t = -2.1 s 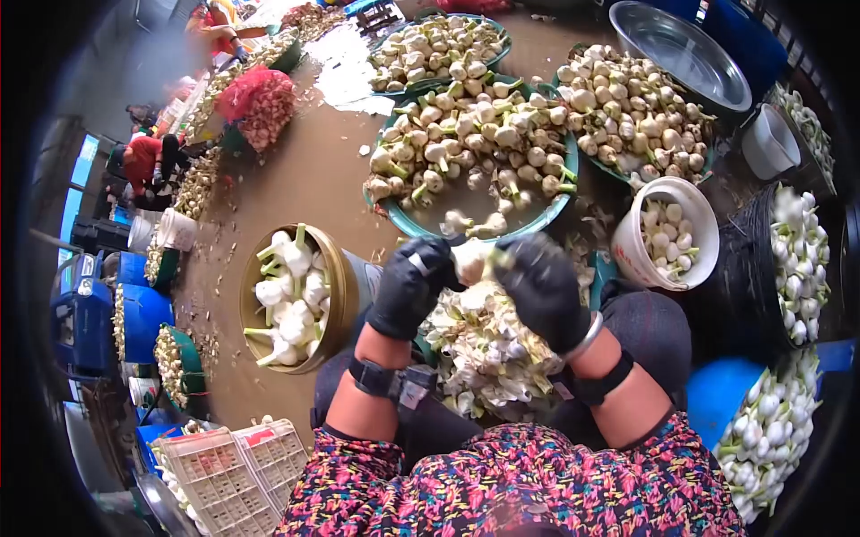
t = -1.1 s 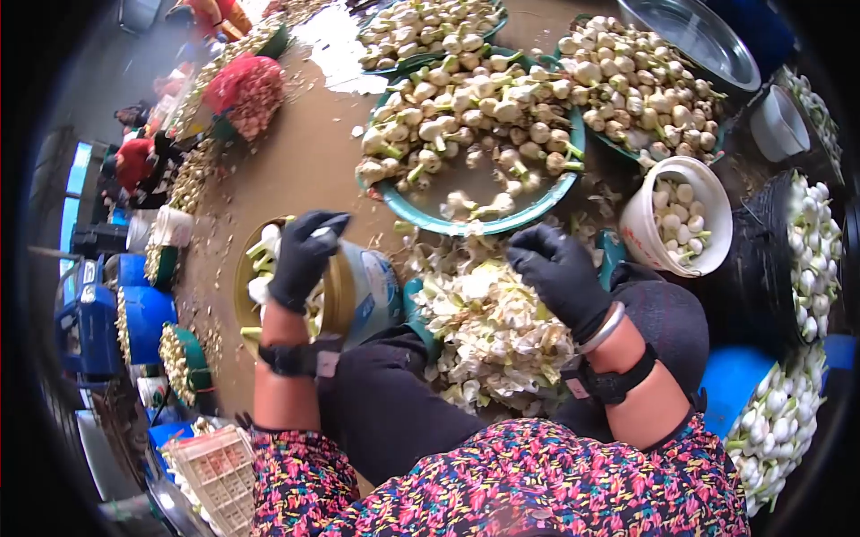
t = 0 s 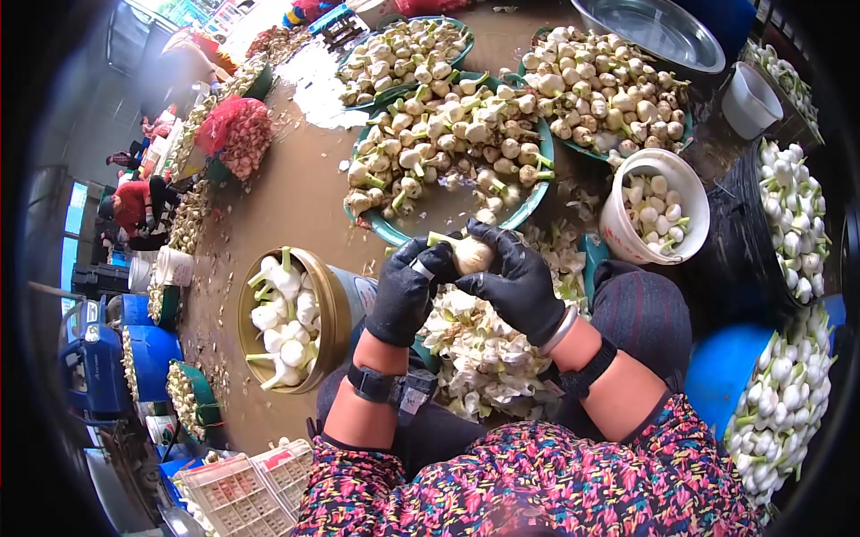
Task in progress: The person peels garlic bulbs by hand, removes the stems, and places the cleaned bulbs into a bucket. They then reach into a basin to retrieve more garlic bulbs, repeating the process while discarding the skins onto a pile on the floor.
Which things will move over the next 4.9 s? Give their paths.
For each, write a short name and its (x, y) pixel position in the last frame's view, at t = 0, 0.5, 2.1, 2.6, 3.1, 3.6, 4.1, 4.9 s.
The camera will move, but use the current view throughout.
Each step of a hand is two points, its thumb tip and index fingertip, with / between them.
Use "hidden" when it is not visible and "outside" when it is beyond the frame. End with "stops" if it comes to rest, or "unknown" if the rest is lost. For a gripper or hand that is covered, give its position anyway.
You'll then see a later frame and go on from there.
garlic bulb with green stem: (470, 254) (482, 249) (479, 249) (429, 246) (416, 249) (402, 277) hidden hidden
garlic bulb with thick green stem: (485, 217) (485, 217) (485, 217) (485, 217) (485, 217) (485, 217) (485, 217) (480, 243)
left hand: (442, 258)/(452, 249) (458, 274)/(464, 258) (456, 273)/(456, 232) (419, 258)/(423, 244) (413, 260)/(413, 241) (376, 278)/(378, 263) (393, 239)/(399, 229) (448, 244)/(457, 222)
right hand: (463, 283)/(473, 226) (478, 255)/(482, 223) (475, 264)/(476, 228) (499, 236)/(492, 230) (480, 296)/(464, 285) (462, 276)/(463, 274) (494, 308)/(488, 304) (474, 265)/(478, 211)

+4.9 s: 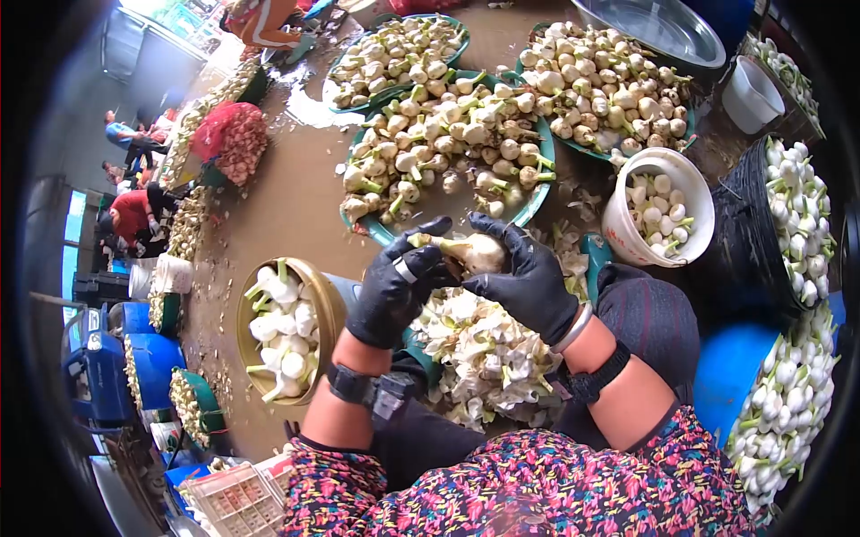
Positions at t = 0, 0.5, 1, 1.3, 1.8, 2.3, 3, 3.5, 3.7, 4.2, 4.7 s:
garlic bulb with thick green stem: (480, 252) (486, 260) (484, 268) (475, 287) (480, 271) (445, 267) hidden hidden hidden hidden hidden
small garlic bulb: (494, 208) (494, 208) (494, 208) (494, 208) (494, 208) (494, 208) (494, 208) (499, 210) (505, 214) (492, 279) (486, 271)
left hand: (446, 260)/(455, 235) (446, 283)/(449, 259) (452, 281)/(458, 263) (447, 276)/(455, 260) (446, 283)/(452, 256) (405, 261)/(426, 250) (375, 252)/(378, 240) (488, 219)/(488, 208) (494, 233)/(491, 231) (466, 291)/(471, 271) (462, 277)/(468, 264)
right hand: (474, 281)/(477, 222) (470, 290)/(487, 228) (502, 237)/(481, 254) (486, 276)/(472, 279) (475, 278)/(484, 236) (488, 339)/(471, 315) (468, 330)/(473, 314) (502, 280)/(504, 259) (507, 261)/(529, 201) (486, 298)/(481, 261) (497, 259)/(488, 252)

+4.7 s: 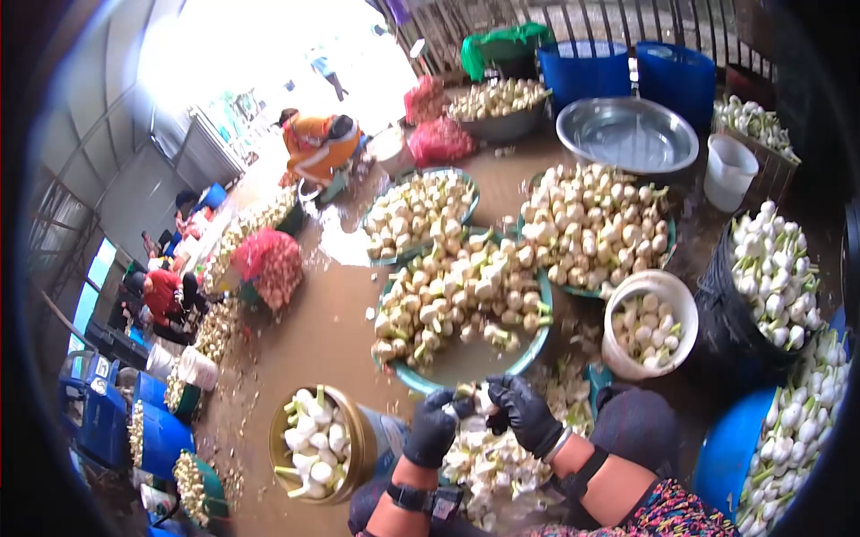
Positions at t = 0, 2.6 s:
left hand: (468, 406)/(473, 396) (498, 355)/(499, 353)
right hand: (493, 392)/(488, 387) (508, 402)/(511, 386)

